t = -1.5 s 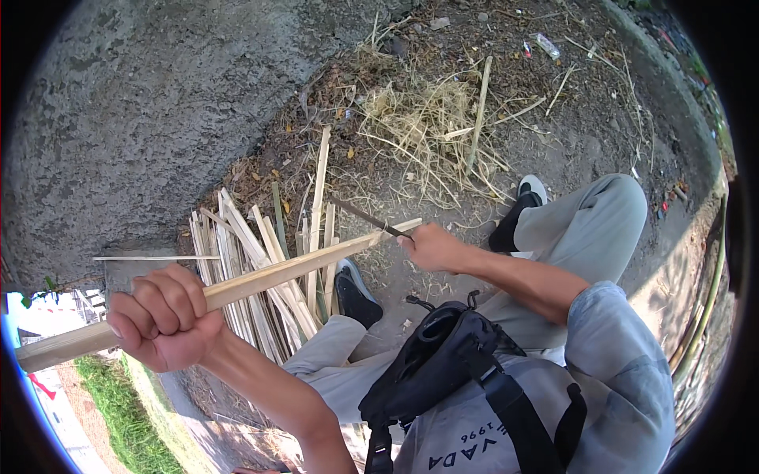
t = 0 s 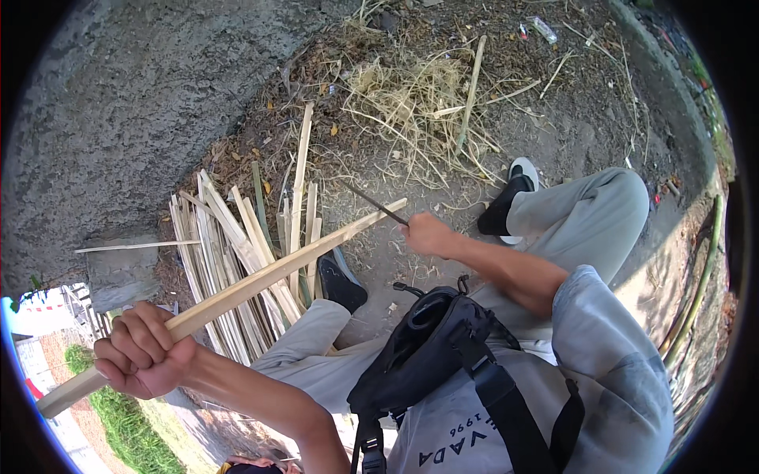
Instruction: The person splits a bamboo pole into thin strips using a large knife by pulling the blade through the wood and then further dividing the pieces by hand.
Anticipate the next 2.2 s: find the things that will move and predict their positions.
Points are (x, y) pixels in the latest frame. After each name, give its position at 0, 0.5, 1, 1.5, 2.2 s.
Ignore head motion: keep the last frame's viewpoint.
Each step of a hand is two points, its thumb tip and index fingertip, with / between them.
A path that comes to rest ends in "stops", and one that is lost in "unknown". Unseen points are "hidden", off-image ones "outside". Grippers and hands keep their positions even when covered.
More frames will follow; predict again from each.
long pale bamboo strip: (255, 282) (261, 300) (276, 304) (277, 308) (269, 297)
large dark-bladed knife: (385, 211) (337, 229) (359, 217) (400, 210) (403, 206)
left hand: (93, 359)/(129, 368) (114, 401)/(142, 394) (142, 445)/(156, 421) (155, 437)/(169, 417) (138, 423)/(151, 407)
right hand: (394, 224)/(410, 232) (374, 238)/(392, 244) (393, 237)/(407, 241) (409, 228)/(420, 234) (416, 231)/(423, 233)

